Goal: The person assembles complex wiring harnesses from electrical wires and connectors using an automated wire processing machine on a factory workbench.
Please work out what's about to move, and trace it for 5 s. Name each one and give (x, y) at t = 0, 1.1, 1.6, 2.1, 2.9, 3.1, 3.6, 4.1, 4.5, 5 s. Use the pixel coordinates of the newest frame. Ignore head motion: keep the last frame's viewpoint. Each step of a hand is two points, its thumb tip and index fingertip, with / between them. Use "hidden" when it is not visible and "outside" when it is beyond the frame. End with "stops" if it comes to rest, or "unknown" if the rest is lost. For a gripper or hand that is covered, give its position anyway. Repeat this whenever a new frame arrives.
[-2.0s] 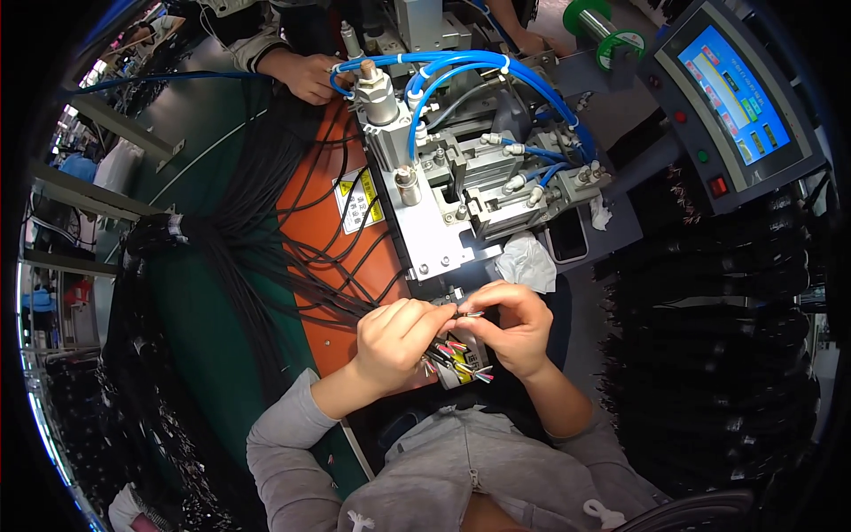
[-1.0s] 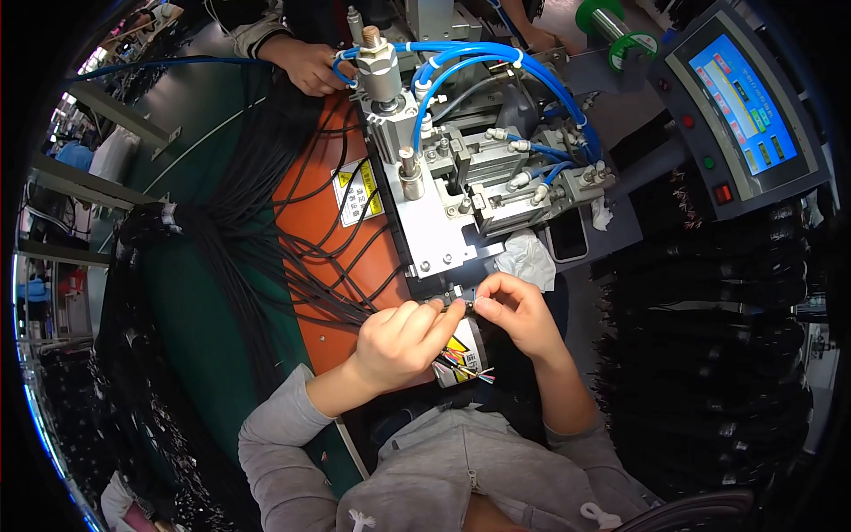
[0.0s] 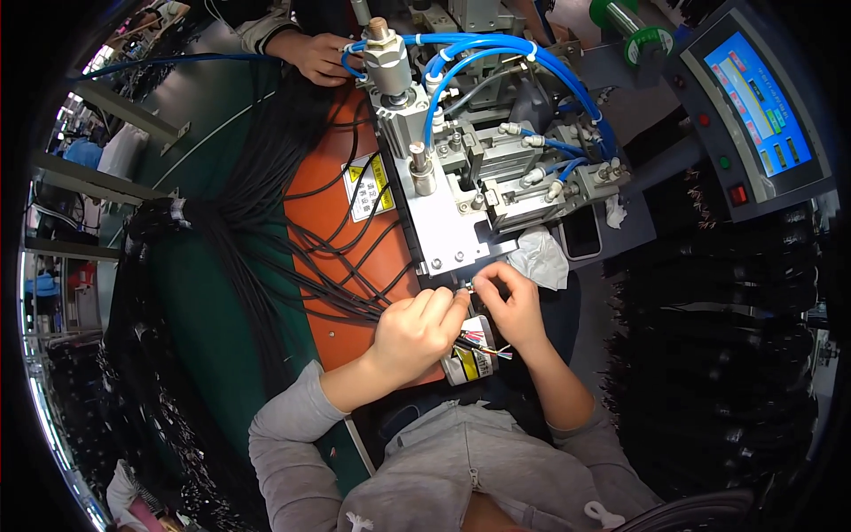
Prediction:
small bunch of black cables with colored wire ends: (359, 306) (352, 292) (354, 293) (355, 301) (359, 305) (356, 303) (352, 292) (347, 282) stops
left hand: (451, 312)/(461, 292) (461, 324)/(458, 303) (461, 321)/(458, 304) (447, 318)/(463, 297) (452, 311)/(470, 289) (448, 312)/(461, 293) (437, 311)/(442, 298) (458, 313)/(475, 289) (458, 309)/(455, 294) (458, 307)/(455, 291)
right hand: (475, 286)/(480, 285) (466, 315)/(481, 305) (471, 311)/(482, 299) (484, 305)/(489, 304) (481, 286)/(485, 285) (478, 285)/(480, 284) (476, 279)/(480, 278) (472, 314)/(474, 301) (465, 304)/(480, 289) (466, 297)/(476, 284)

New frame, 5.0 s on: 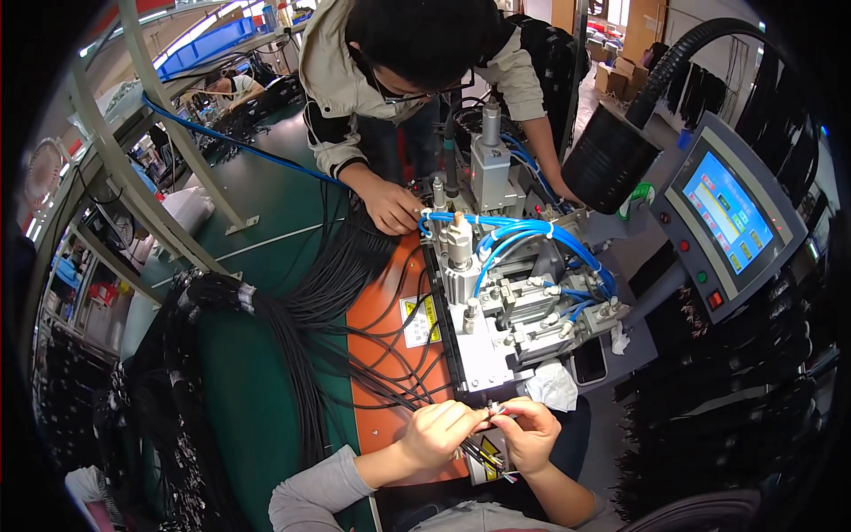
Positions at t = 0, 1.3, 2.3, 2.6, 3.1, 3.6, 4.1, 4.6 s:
small bunch of black cables with colored wire ends: (388, 392) (396, 401) (403, 415) (403, 413) (399, 407) stops
left hand: (484, 425)/(483, 411) (479, 429)/(480, 416) (480, 437)/(489, 417) (478, 436)/(488, 415) (479, 426)/(487, 413) (465, 432)/(470, 419) (488, 443)/(495, 417) (489, 434)/(483, 422)
right hand: (491, 417)/(501, 407) (494, 417)/(506, 416) (504, 419)/(511, 421) (502, 411)/(505, 411) (499, 407)/(503, 406) (503, 408)/(508, 404) (492, 436)/(498, 422) (497, 423)/(500, 418)

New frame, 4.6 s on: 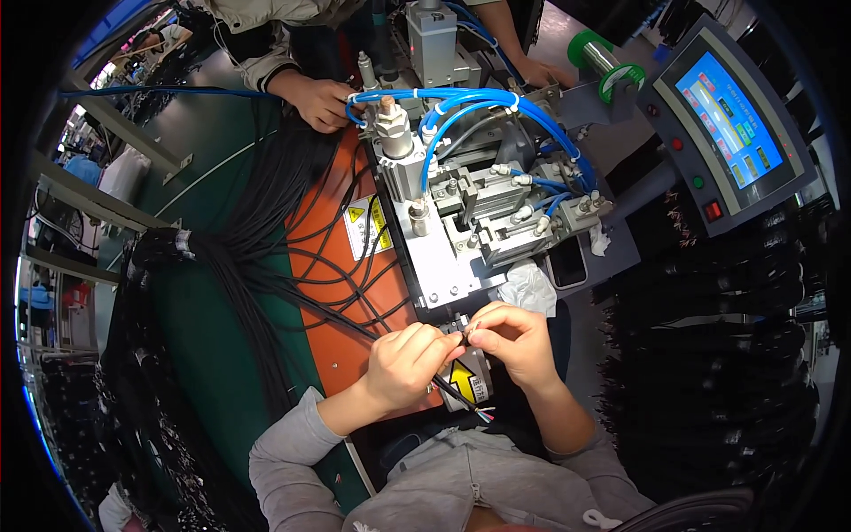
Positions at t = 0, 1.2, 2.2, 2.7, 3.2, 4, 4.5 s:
small bunch of black cables with colored wire ends: (351, 325) (362, 346) (350, 330) stops
left hand: (460, 350)/(452, 338) (448, 353)/(459, 325) (439, 341)/(430, 327) (459, 347)/(454, 336) (460, 351)/(452, 343) (450, 352)/(460, 325) (456, 343)/(460, 327)
right hand: (468, 338)/(471, 331) (474, 321)/(479, 322) (482, 361)/(483, 341) (462, 337)/(468, 315) (466, 338)/(475, 329) (476, 333)/(482, 325) (472, 325)/(482, 326)

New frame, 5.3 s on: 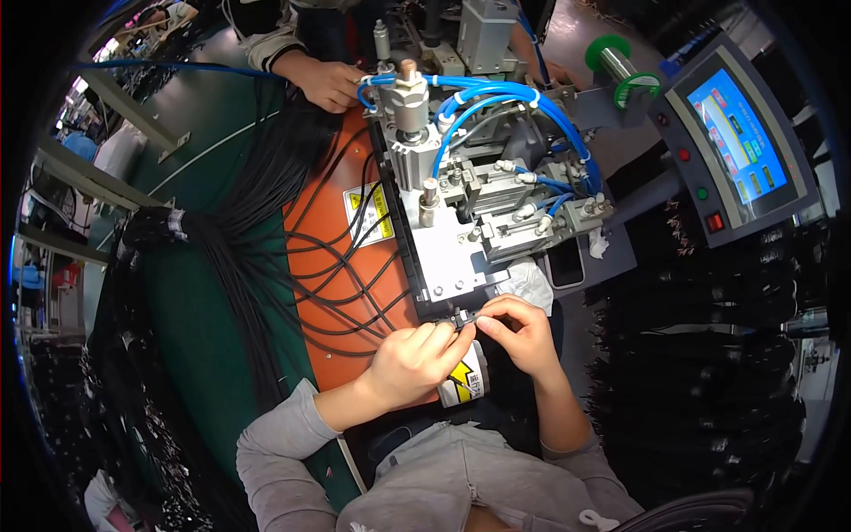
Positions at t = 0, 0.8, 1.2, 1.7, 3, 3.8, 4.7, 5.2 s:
small bunch of black cables with colored wire ends: (359, 327) (357, 329) (347, 321) (341, 315) (347, 302) (353, 318) (357, 325) (355, 329)
left hand: (449, 348)/(467, 326) (445, 338)/(455, 316) (436, 335)/(447, 318) (446, 342)/(439, 317) (453, 330)/(444, 322) (449, 336)/(442, 336) (449, 349)/(462, 325) (447, 342)/(455, 319)
right hand: (479, 323)/(479, 317) (468, 312)/(472, 314) (466, 309)/(469, 305) (460, 365)/(461, 351) (459, 325)/(463, 315) (459, 326)/(466, 326) (474, 318)/(476, 312) (470, 313)/(475, 314)

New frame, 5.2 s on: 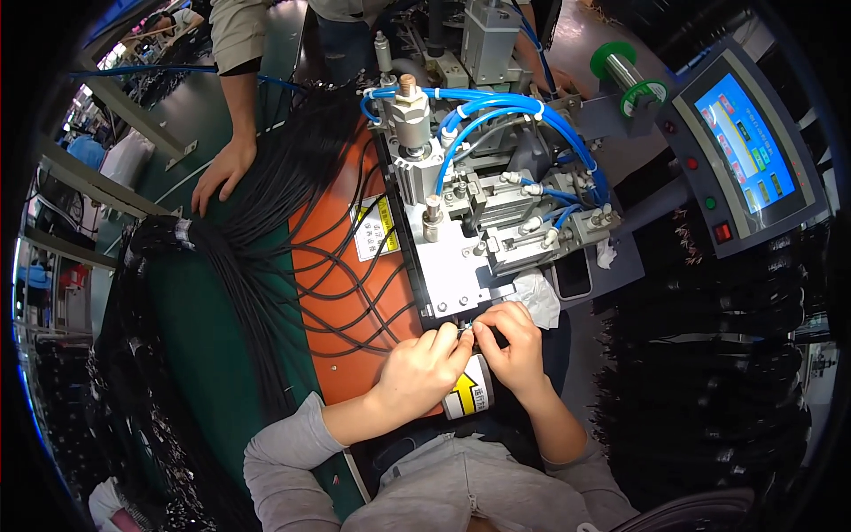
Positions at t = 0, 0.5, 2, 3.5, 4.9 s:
small bunch of black cables with colored wire ends: (362, 340) (354, 340) (356, 321) (362, 334) (352, 333)
left hand: (454, 355)/(462, 332) (450, 343)/(454, 331) (460, 362)/(455, 349) (452, 355)/(465, 334) (444, 346)/(453, 333)
right hand: (477, 326)/(482, 327) (470, 325)/(472, 316) (462, 355)/(473, 340) (478, 326)/(481, 327) (469, 324)/(474, 324)

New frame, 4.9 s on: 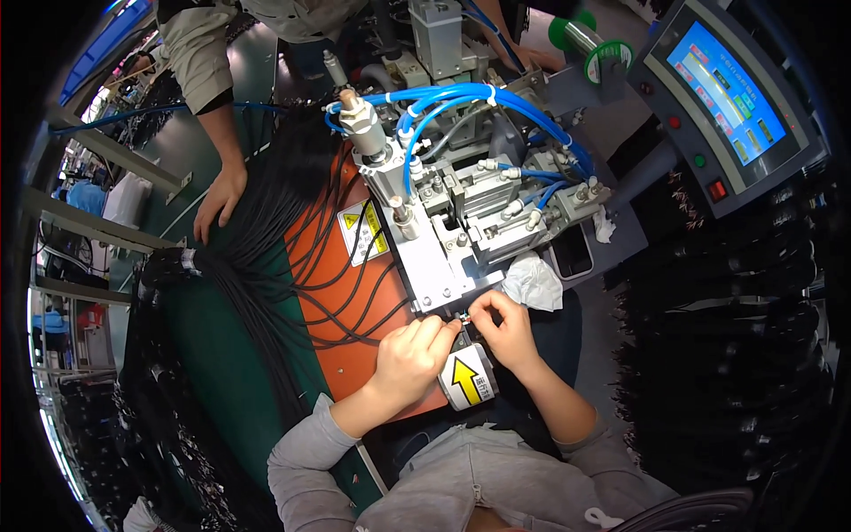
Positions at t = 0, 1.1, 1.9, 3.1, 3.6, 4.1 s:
thick bunch of black cables with colored wire ends: (277, 359) (252, 334) (283, 331) (340, 322) stops
left hand: (446, 339)/(453, 325) (307, 346)/(267, 313) (310, 324)/(300, 304) (442, 351)/(457, 325) (449, 356)/(451, 329) (452, 353)/(449, 336)
right hand: (470, 314)/(475, 313) (446, 335)/(441, 336) (358, 336)/(334, 325) (482, 347)/(469, 337) (465, 342)/(467, 327) (463, 336)/(465, 324)

